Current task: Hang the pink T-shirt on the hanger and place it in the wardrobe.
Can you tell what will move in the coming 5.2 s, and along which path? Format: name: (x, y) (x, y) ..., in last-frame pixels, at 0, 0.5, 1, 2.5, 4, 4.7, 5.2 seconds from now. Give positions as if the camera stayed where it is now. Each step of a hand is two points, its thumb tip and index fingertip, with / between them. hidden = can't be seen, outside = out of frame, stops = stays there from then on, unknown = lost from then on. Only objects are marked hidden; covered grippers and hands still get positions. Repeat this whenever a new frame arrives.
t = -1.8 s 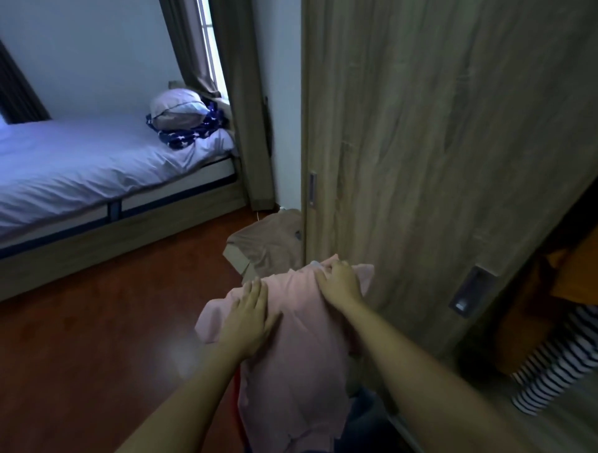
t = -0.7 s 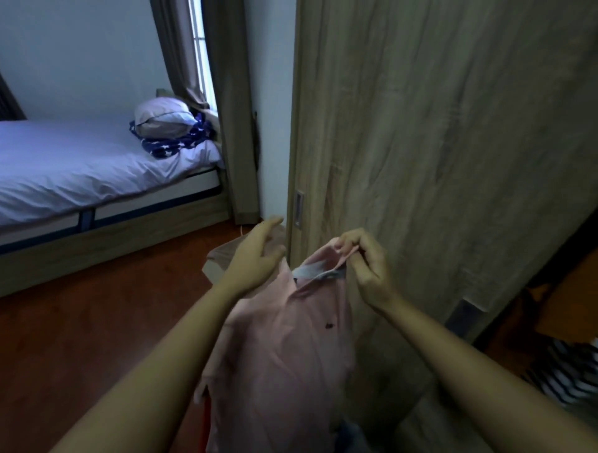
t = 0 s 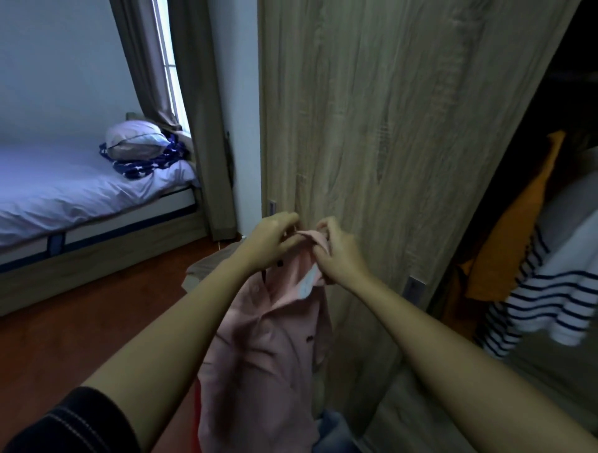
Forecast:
pink polo shirt: (264, 355) (264, 369) (274, 339) outside outside outside outside
left hand: (307, 237)/(298, 235) (238, 203)/(228, 190) (213, 165)/(223, 153) (467, 285)/(464, 276) outside outside outside
right hand: (312, 246)/(316, 228) (317, 216)/(308, 213) (384, 218)/(389, 183) outside outside outside outside

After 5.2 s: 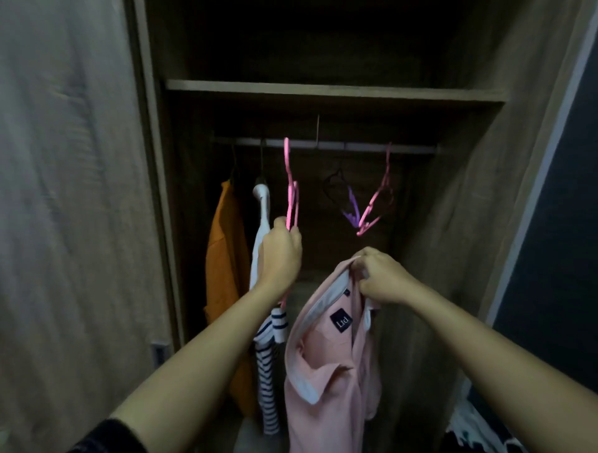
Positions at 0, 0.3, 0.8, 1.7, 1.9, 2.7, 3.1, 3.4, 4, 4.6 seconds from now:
pink polo shirt: (332, 374) (330, 418) (328, 392) (353, 408) (361, 430) (311, 418) (290, 430) (241, 408) (253, 406) (296, 394)
pink plastic hanger: (292, 205) (253, 289) (213, 379) (275, 270) (301, 302) (307, 300) (288, 300) (221, 274) (250, 280) (299, 255)
left hand: (291, 225)/(288, 223) (219, 314)/(225, 302) (135, 408)/(155, 381) (260, 401)/(253, 374) (230, 394)/(238, 372) (257, 342)/(261, 312) (212, 314)/(197, 318) (140, 290)/(137, 300) (166, 290)/(173, 285) (162, 315)/(163, 313)
right hand: (362, 278)/(351, 274) (354, 315)/(346, 308) (343, 310)/(326, 285) (282, 237)/(296, 232) (317, 261)/(328, 264) (321, 272)/(320, 275) (314, 270)/(317, 246) (357, 297)/(366, 292) (329, 280)/(340, 290) (372, 254)/(375, 259)

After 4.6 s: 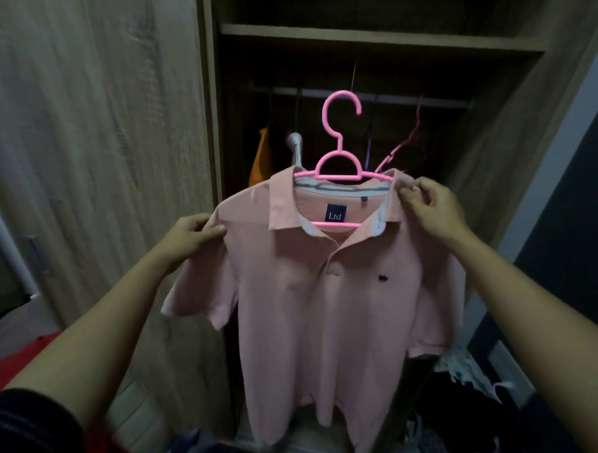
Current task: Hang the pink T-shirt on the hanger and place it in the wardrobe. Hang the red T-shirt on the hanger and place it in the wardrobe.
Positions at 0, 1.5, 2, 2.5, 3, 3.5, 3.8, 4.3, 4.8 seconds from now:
pink polo shirt: (322, 308) (329, 218) (322, 205) (332, 198) (220, 317) stops
pink plastic hanger: (338, 187) (326, 118) (327, 117) (327, 120) hidden hidden hidden hidden hidden
red polo shirt with yellow trim: (28, 357) (28, 357) (28, 357) (28, 357) (28, 357) outside outside outside hidden
left hand: (224, 232)/(225, 229) (341, 164)/(339, 144) (337, 155)/(336, 140) (320, 146)/(309, 133) (107, 273)/(97, 271) outside outside outside (2, 233)/outside
right hand: (401, 190)/(403, 194) (317, 133)/(313, 132) (317, 133)/(311, 137) (320, 101)/(317, 97) (148, 237)/(143, 236) (40, 345)/(66, 337) (67, 342)/(88, 352) outside (63, 143)/(58, 148)

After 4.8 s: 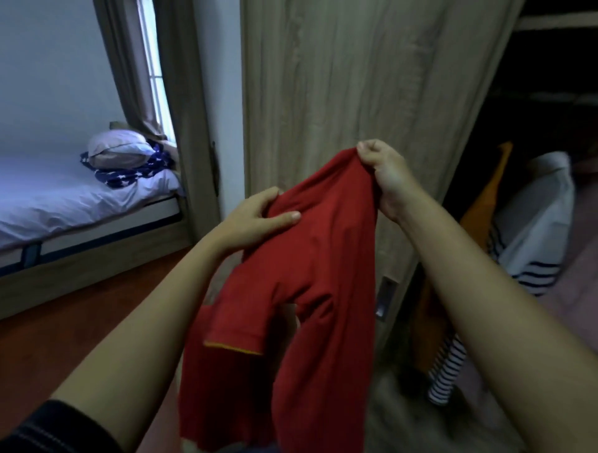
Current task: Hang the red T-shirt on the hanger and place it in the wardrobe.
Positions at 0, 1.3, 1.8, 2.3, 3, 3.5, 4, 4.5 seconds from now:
red polo shirt with yellow trim: (318, 299) outside (538, 386) (543, 402) (517, 365) (504, 352) (489, 373) (562, 411)
left hand: (300, 216)/(289, 214) (517, 315)/(516, 290) (469, 260)/(484, 254) (540, 316)/(513, 290) (580, 236)/(568, 240) (548, 186)/(553, 203) (448, 227)/(432, 229) (483, 256)/(502, 264)
right hand: (354, 146)/(355, 152) outside outside outside (537, 352)/(535, 324) (500, 327)/(491, 312) outside/(597, 305) outside

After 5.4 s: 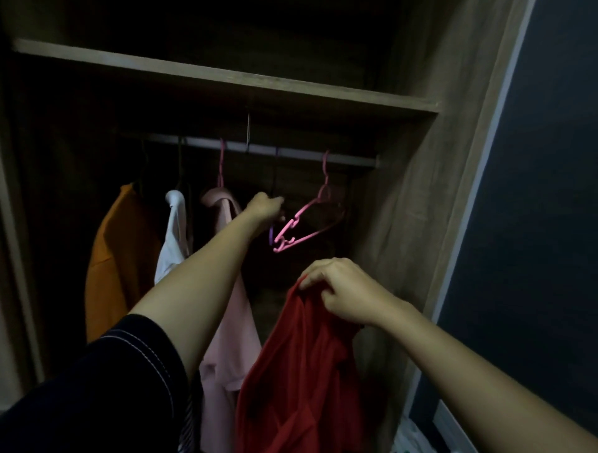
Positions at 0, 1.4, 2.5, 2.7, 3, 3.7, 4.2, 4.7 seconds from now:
red polo shirt with yellow trim: (304, 383) outside outside outside outside outside outside outside
purple plastic hanger: (273, 222) outside (243, 358) (317, 383) (261, 419) (165, 406) (192, 356) (240, 324)
left hand: (279, 197)/(277, 211) outside outside outside (138, 391)/(126, 377) (47, 420)/(82, 384) (47, 372)/(42, 380) (21, 431)/(24, 427)
right hand: (331, 290)/(297, 287) (269, 380)/(251, 340) (297, 306)/(323, 318) (351, 342)/(373, 348) (295, 363)/(326, 362) (316, 344)/(307, 328) (321, 338)/(327, 336) (345, 300)/(349, 303)

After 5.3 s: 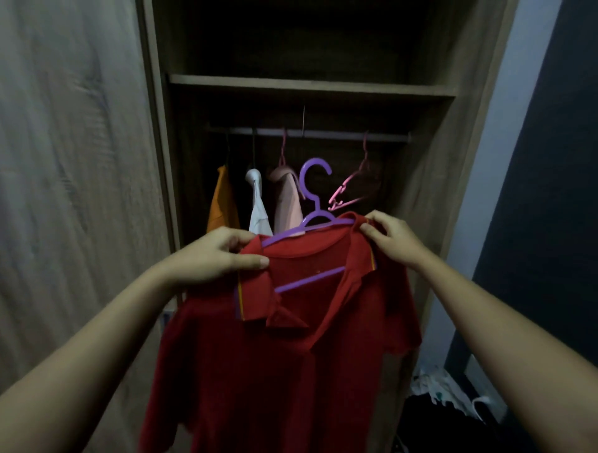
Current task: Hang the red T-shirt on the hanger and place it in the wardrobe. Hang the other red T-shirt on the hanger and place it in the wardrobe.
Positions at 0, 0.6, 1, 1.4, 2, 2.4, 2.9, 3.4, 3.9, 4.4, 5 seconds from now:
red polo shirt with yellow trim: (290, 355) (310, 309) (317, 270) (329, 238) (351, 241) (340, 248) stops
purple plastic hanger: (313, 238) (312, 217) (319, 196) (325, 152) (332, 156) (329, 157) (329, 157) hidden hidden hidden hidden
pink plastic hanger: (352, 184) (352, 184) (353, 181) (364, 172) (368, 177) (366, 177) (377, 184) stops
red polo shirt with grey collar lining: (6, 451) (6, 451) (6, 451) (6, 451) (6, 451) (6, 451) (6, 451) (6, 451) outside outside (33, 353)
left hand: (273, 263)/(277, 259) (316, 236)/(312, 246) (324, 214)/(321, 224) (333, 160)/(324, 167) (343, 166)/(329, 179) (306, 202)/(299, 179) (299, 208)/(285, 196) (102, 332)/(95, 328) outside outside (76, 292)/(87, 286)
right hand: (357, 227)/(355, 228) (340, 195)/(353, 191) (339, 190)/(359, 180) (359, 193)/(372, 176) (367, 186)/(379, 170) (343, 216)/(347, 190) (320, 230)/(329, 205) (154, 320)/(153, 301) outside/(8, 420) outside (174, 255)/(159, 250)

